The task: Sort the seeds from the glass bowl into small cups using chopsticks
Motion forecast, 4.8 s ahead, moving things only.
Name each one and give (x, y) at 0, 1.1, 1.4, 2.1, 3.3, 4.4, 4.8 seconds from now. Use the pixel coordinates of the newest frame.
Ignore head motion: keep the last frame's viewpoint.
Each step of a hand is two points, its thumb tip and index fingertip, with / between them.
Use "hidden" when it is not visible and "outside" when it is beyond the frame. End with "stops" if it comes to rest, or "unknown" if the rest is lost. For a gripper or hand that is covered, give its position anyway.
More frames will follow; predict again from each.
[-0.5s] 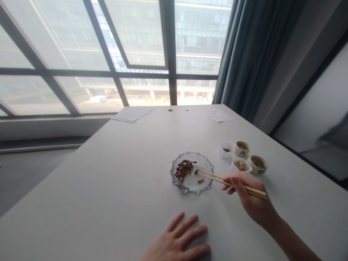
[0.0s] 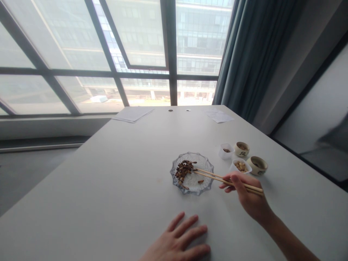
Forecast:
pair of wooden chopsticks: (229, 181) (258, 171) (242, 193) (235, 183) (241, 173) (228, 181) (225, 181)
right hand: (231, 175)/(223, 180) (265, 163)/(250, 166) (248, 183)/(233, 196) (237, 175)/(228, 182) (246, 167)/(234, 168) (231, 174)/(221, 176) (227, 175)/(218, 177)

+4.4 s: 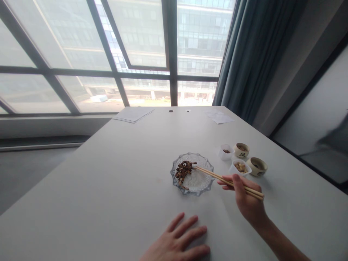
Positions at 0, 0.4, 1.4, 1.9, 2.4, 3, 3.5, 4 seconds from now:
pair of wooden chopsticks: (228, 182) (225, 182) (258, 167) (257, 168) (225, 178) (250, 170) (258, 166) (228, 180)
small dark brown seed: (195, 163) (195, 163) (195, 163) (195, 163) (195, 162) (214, 145) hidden hidden
right hand: (231, 175)/(221, 177) (227, 176)/(218, 177) (266, 160)/(251, 162) (264, 161)/(250, 163) (225, 176)/(219, 179) (253, 166)/(243, 164) (263, 159)/(252, 161) (232, 176)/(223, 179)

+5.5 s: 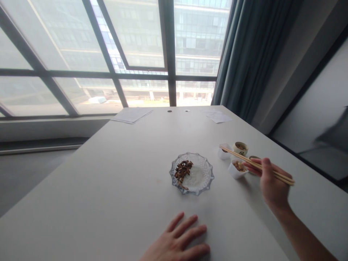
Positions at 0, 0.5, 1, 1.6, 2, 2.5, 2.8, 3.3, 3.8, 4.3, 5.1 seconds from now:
pair of wooden chopsticks: (258, 166) (223, 183) (229, 179) (267, 164) (258, 167) (221, 181) (225, 181) (266, 163) (263, 166) (224, 178) (221, 177)
right hand: (262, 157)/(251, 161) (226, 178)/(218, 182) (234, 172)/(224, 175) (275, 154)/(262, 159) (264, 158)/(252, 162) (224, 177)/(216, 181) (229, 174)/(220, 177) (275, 154)/(261, 159) (270, 157)/(256, 161) (227, 175)/(218, 178) (222, 172)/(215, 176)

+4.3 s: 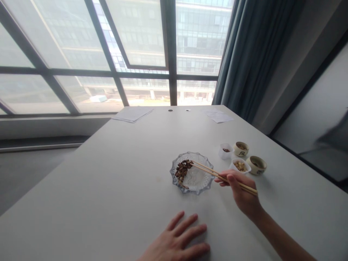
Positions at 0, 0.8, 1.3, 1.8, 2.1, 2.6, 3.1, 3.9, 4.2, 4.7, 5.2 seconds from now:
pair of wooden chopsticks: (225, 178) (221, 176) (226, 179) (228, 180) (249, 170) (261, 163) (228, 177) (251, 167) (263, 163) (238, 174) (226, 179)
right hand: (227, 174)/(218, 177) (222, 171)/(216, 175) (228, 173)/(220, 177) (228, 176)/(219, 177) (253, 164)/(242, 164) (266, 157)/(255, 158) (234, 172)/(225, 175) (257, 160)/(246, 162) (270, 155)/(258, 158) (243, 168)/(234, 170) (231, 172)/(223, 176)

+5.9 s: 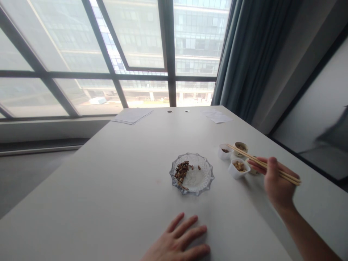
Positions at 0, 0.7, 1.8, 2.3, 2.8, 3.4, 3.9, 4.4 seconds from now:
pair of wooden chopsticks: (263, 163) (230, 180) (259, 167) (223, 181) (227, 180) (265, 163) (224, 178) (225, 176)
right hand: (269, 156)/(257, 158) (230, 175)/(224, 181) (261, 159)/(250, 162) (226, 177)/(217, 181) (231, 173)/(221, 177) (275, 156)/(258, 158) (227, 175)/(218, 176) (229, 171)/(220, 174)

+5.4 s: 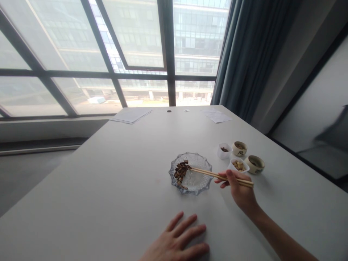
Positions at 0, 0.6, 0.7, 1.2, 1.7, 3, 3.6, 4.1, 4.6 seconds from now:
pair of wooden chopsticks: (221, 176) (246, 167) (258, 163) (262, 163) (219, 178) (259, 162) (217, 181) (218, 179) (257, 162)
right hand: (225, 170)/(219, 175) (255, 159)/(243, 164) (269, 156)/(253, 160) (270, 155)/(258, 160) (221, 173)/(215, 177) (264, 156)/(253, 159) (218, 181)/(210, 183) (222, 175)/(213, 178) (265, 155)/(252, 159)

